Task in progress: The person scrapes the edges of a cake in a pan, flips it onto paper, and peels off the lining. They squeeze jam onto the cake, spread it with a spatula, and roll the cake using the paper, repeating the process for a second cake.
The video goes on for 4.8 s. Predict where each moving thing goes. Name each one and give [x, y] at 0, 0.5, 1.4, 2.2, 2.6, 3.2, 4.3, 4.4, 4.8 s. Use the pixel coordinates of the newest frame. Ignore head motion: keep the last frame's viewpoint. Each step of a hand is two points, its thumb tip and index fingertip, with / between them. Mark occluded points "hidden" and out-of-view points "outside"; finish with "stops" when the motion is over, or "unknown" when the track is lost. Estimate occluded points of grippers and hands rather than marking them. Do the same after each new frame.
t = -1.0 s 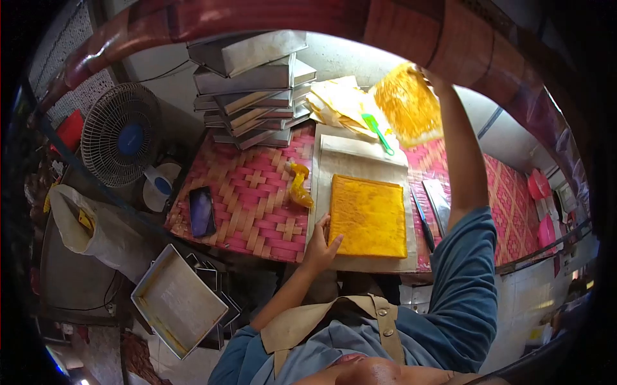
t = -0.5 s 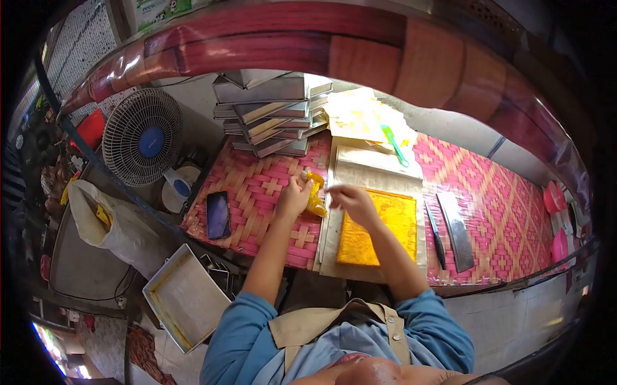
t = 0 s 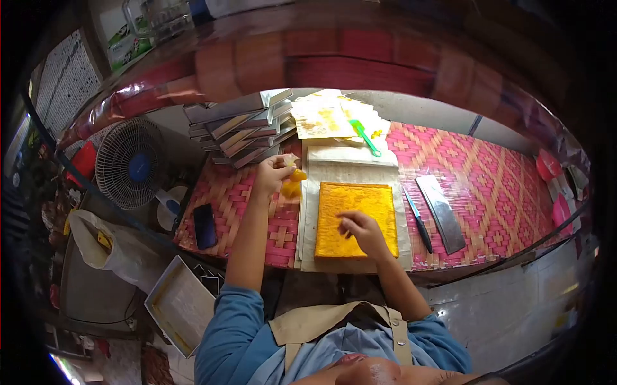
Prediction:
plastic piping bag of yellow jam: [292, 182] [360, 227] [367, 210] [374, 206] [370, 209] [370, 207] [380, 204] [378, 203] [386, 203]
left hand: [295, 165]/[291, 158] [370, 191]/[371, 189] [395, 241]/[397, 244] [355, 212]/[351, 202] [363, 213]/[358, 199] [360, 199]/[362, 195] [314, 202]/[310, 191] [311, 203]/[307, 192] [308, 206]/[305, 197]
right hand: [342, 221]/[336, 215] [344, 203]/[341, 189] [363, 196]/[357, 183] [383, 185]/[365, 184] [388, 185]/[374, 178] [383, 190]/[366, 186] [397, 181]/[387, 201] [395, 180]/[385, 198] [392, 182]/[387, 195]

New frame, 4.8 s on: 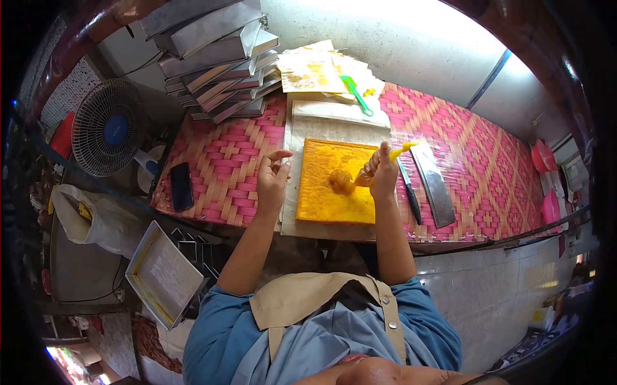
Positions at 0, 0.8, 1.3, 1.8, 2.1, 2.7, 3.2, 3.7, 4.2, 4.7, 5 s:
plastic piping bag of yellow jam: [376, 167] [380, 158] [303, 153] [244, 155] stops
green plastic spatula: [356, 94] [356, 94] [356, 94] [354, 90] [375, 85] [337, 216] [322, 218] [332, 218] [372, 205] [397, 207] [396, 197]
left hand: [289, 165]/[287, 155] [291, 182]/[291, 171] [289, 157]/[293, 147] [241, 162]/[225, 153] [241, 186]/[219, 172] [304, 225]/[286, 192] [307, 225]/[283, 191] [304, 224]/[279, 186] [305, 223]/[281, 187] stops
right hand: [385, 144]/[378, 158] [377, 146]/[371, 158] [320, 150]/[304, 149] [360, 106]/[367, 100] [379, 106]/[381, 106] [365, 231]/[358, 221] [351, 230]/[342, 220] [358, 226]/[349, 219] [390, 229]/[383, 219] [407, 228]/[401, 217] [407, 218]/[399, 208]

